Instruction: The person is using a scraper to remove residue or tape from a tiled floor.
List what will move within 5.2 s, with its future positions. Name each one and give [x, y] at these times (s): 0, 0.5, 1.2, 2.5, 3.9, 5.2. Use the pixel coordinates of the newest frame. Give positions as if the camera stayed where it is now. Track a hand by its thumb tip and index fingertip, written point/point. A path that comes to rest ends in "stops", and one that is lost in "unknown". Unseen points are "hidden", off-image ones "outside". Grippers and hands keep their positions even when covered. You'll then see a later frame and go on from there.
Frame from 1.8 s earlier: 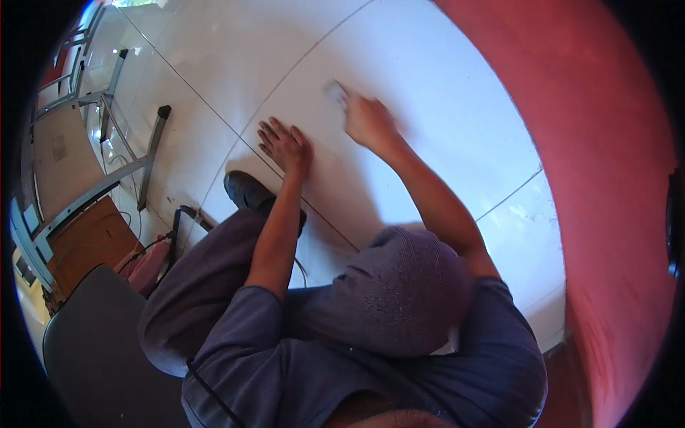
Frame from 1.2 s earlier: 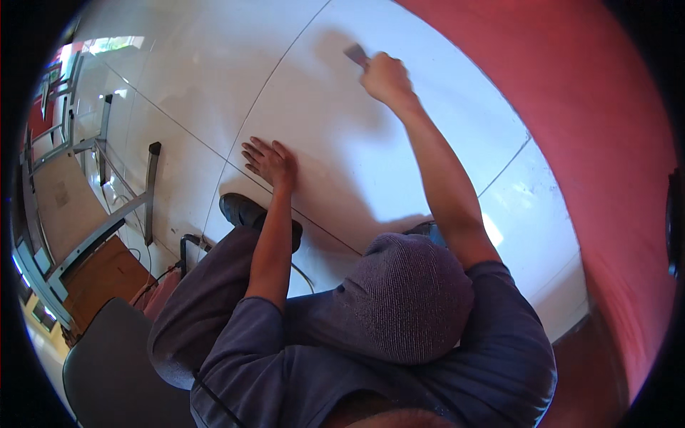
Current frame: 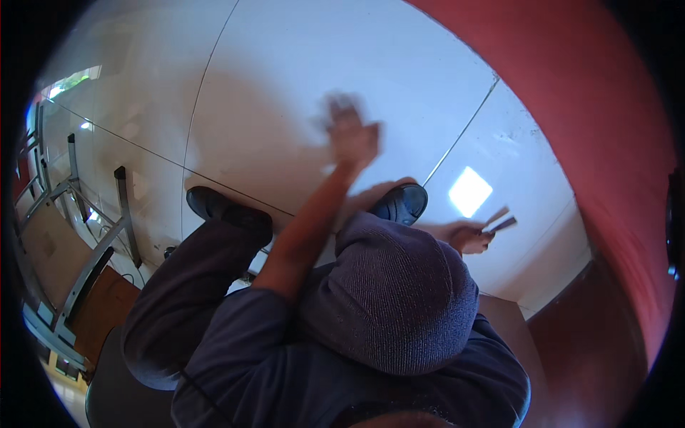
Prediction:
metal scraper: [496, 229] [496, 216] [481, 206] [444, 265] [393, 279] [319, 267]
left hand: [378, 124]/[353, 101] [321, 25]/[283, 11] [469, 96]/[469, 66] [447, 220]/[469, 219] [473, 186]/[494, 176] [463, 155]/[503, 152]
right hand: [481, 226]/[493, 233] [478, 224]/[491, 224] [466, 217]/[482, 216] [431, 262]/[438, 264] [385, 281]/[382, 276] [317, 264]/[317, 260]

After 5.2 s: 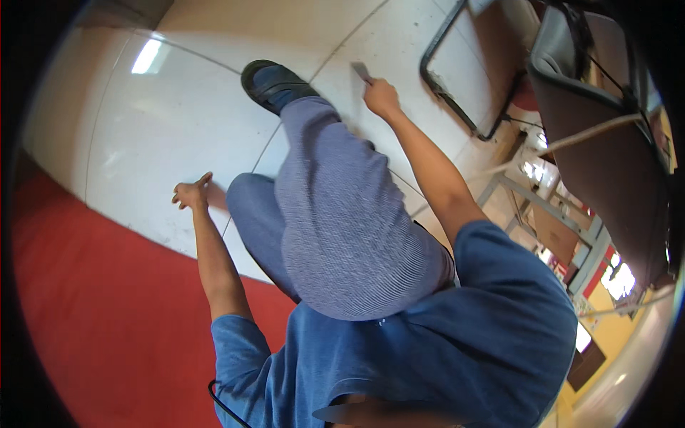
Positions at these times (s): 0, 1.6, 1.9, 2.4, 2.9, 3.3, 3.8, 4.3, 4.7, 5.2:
metal scraper: [366, 76] [349, 103] [335, 107] [332, 92] [388, 77] [412, 96] [430, 60] [453, 51] [422, 37] [422, 62]
left hand: [212, 175]/[175, 191] [218, 157]/[193, 160] [225, 157]/[206, 159] [228, 152]/[214, 162] [293, 88]/[289, 74] [375, 72]/[372, 52] [328, 47]/[316, 27] [367, 38]/[368, 20] [314, 56]/[304, 34] [380, 96]/[391, 82]
right hand: [368, 85]/[365, 81] [356, 123]/[354, 111] [344, 121]/[339, 114] [341, 112]/[333, 104] [390, 89]/[388, 80] [413, 108]/[422, 104] [426, 73]/[429, 65] [445, 59]/[447, 56] [421, 47]/[422, 43] [422, 76]/[421, 68]

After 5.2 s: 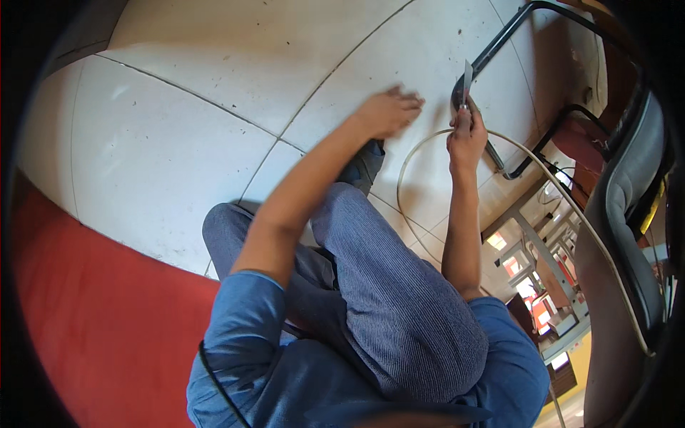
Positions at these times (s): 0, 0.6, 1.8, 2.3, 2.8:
metal scraper: [464, 92] [413, 89] [386, 91] [353, 163] [392, 168]
left hand: [402, 120]/[419, 104] [280, 139]/[273, 97] [277, 131]/[275, 91] [281, 129]/[265, 90] [298, 171]/[272, 139]
right hand: [460, 111]/[461, 97] [414, 111]/[412, 100] [390, 111]/[389, 103] [362, 170]/[361, 161] [403, 196]/[399, 180]

